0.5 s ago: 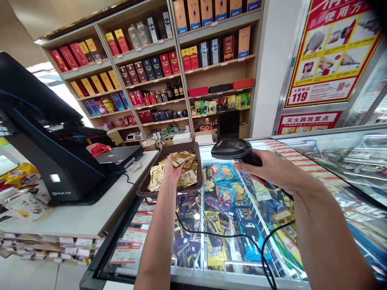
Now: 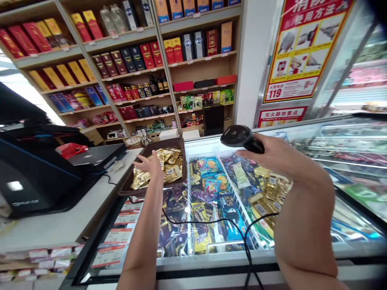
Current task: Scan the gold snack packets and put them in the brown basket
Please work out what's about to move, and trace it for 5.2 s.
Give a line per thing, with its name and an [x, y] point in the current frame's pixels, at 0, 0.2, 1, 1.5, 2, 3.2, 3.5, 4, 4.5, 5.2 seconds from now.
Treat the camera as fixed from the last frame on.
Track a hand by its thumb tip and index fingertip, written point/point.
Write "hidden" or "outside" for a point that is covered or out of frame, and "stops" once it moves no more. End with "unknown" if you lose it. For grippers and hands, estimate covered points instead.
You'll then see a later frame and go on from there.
black barcode scanner: [239, 138] [261, 128] [227, 135] [194, 154] [193, 156] [296, 197] [243, 167] [199, 157] [239, 155] [281, 154]
gold snack packet: hidden hidden [226, 189] [170, 155] [170, 155] hidden hidden hidden hidden hidden
gold snack packet: hidden hidden hidden hidden hidden [245, 176] [205, 155] [178, 152] hidden hidden
left hand: [153, 150]/[138, 153] [187, 148]/[184, 145] [223, 186]/[220, 182] [166, 156]/[164, 153] [166, 156]/[164, 153] [238, 181]/[235, 175] [202, 157]/[200, 156] [175, 154]/[175, 153] unknown
right hand: [235, 151]/[243, 148] [253, 143]/[265, 142] [225, 149]/[234, 148] [194, 165]/[206, 166] [193, 168]/[201, 167] [290, 212]/[295, 211] [240, 183]/[243, 181] [196, 169]/[202, 167] [236, 166]/[244, 168] [278, 166]/[281, 161]

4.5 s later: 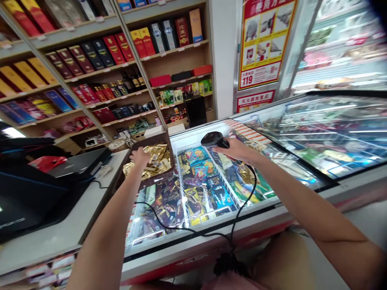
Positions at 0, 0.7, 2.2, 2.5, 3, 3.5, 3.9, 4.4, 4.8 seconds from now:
black barcode scanner: [213, 140] [247, 134] [222, 141] [262, 131] [266, 136] [221, 140] [207, 147] [211, 148] [228, 143]
gold snack packet: hidden hidden hidden hidden [244, 144] [215, 144] [193, 143] [165, 143] hidden
right hand: [212, 150]/[219, 150] [245, 144]/[248, 140] [220, 150]/[224, 149] [255, 137]/[261, 142] [259, 143]/[266, 146] [217, 147]/[225, 153] [203, 154]/[211, 158] [206, 155]/[214, 160] [223, 149]/[231, 156]

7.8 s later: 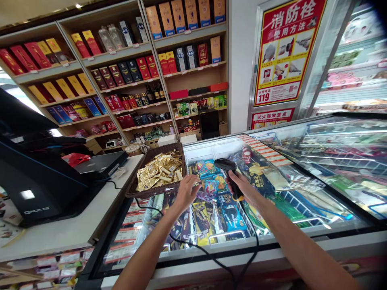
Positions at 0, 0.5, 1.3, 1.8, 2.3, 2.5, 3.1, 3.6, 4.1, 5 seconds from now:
black barcode scanner: [226, 167] [171, 163] [148, 141] [152, 140] [171, 145] [178, 147] [177, 146] [159, 147] [163, 147] [176, 146]
gold snack packet: hidden hidden hidden [180, 153] [206, 143] [206, 143] [221, 147] hidden hidden hidden
left hand: [200, 184]/[202, 182] [178, 169]/[180, 167] [153, 147]/[152, 150] [158, 145]/[157, 150] [175, 149]/[173, 156] [182, 151]/[177, 158] [182, 151]/[177, 158] [165, 149]/[163, 155] [168, 150]/[165, 157] [181, 150]/[178, 155]
right hand: [228, 172]/[228, 179] [187, 174]/[185, 169] [179, 171]/[169, 161] [183, 161]/[186, 157] [206, 147]/[210, 148] [206, 148]/[210, 148] [221, 150]/[224, 151] [231, 151]/[236, 149] [169, 182]/[171, 164] [203, 147]/[204, 141]

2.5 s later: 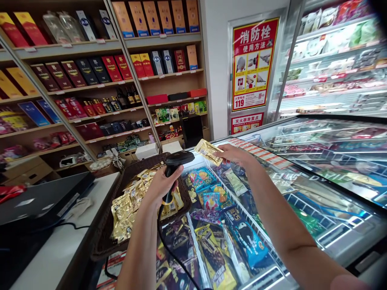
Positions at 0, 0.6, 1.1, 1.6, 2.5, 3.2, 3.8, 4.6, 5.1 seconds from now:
black barcode scanner: [177, 160] [177, 159] [150, 164] [157, 162] [174, 160] [174, 159] [160, 158] [149, 160] [149, 158]
gold snack packet: [209, 151] [223, 154] hidden hidden hidden hidden hidden hidden hidden
gold snack packet: hidden hidden hidden hidden [200, 151] [207, 154] hidden hidden hidden
left hand: [186, 166]/[176, 176] [186, 167]/[177, 175] [160, 166]/[155, 175] [166, 167]/[159, 177] [184, 164]/[176, 171] [184, 165]/[176, 172] [170, 163]/[164, 170] [160, 163]/[155, 170] [160, 162]/[156, 170]
right hand: [210, 157]/[215, 157] [223, 158]/[226, 158] [233, 158]/[237, 154] [165, 211]/[164, 184] [204, 156]/[205, 149] [217, 156]/[217, 152] unknown

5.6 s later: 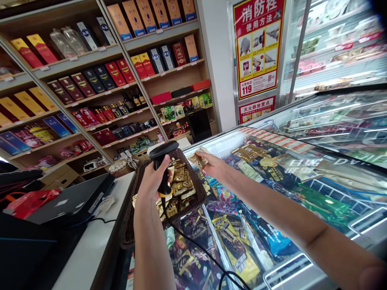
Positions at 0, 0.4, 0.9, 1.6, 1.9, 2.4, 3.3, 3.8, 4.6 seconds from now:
black barcode scanner: [163, 152] [163, 153] [166, 153] [174, 153] [174, 153] [171, 153] [160, 156] [151, 165] [170, 157]
gold snack packet: [198, 156] [199, 152] [204, 142] [205, 142] [207, 143] [245, 140] hidden hidden hidden
left hand: [174, 155]/[169, 163] [175, 155]/[170, 163] [176, 156]/[172, 165] [185, 160]/[177, 169] [185, 159]/[178, 168] [182, 159]/[175, 168] [170, 159]/[164, 168] [162, 166]/[155, 177] [180, 162]/[172, 172]

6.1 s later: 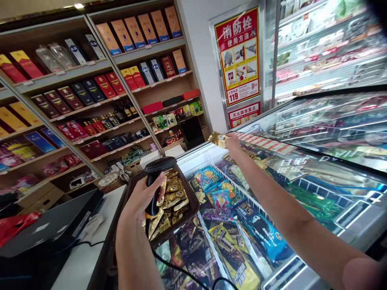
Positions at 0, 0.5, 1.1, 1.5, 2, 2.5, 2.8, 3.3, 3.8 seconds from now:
black barcode scanner: [160, 167] [148, 170] [123, 182] [143, 175] [170, 166] [180, 163] [182, 162] [172, 163] [144, 175]
gold snack packet: hidden hidden [159, 191] [175, 174] [207, 153] [208, 150] [209, 150] [224, 159] hidden
left hand: [170, 173]/[162, 183] [158, 175]/[152, 185] [135, 182]/[131, 195] [152, 177]/[150, 186] [179, 170]/[173, 180] [190, 170]/[181, 174] [191, 169]/[182, 175] [182, 168]/[174, 175] [152, 182]/[146, 190]
right hand: [225, 143]/[223, 137] [241, 149]/[244, 145] [155, 201]/[168, 196] [180, 174]/[183, 174] [214, 153]/[217, 153] [216, 150]/[218, 150] [215, 150]/[218, 151] [232, 161]/[232, 158] [223, 162]/[224, 161]

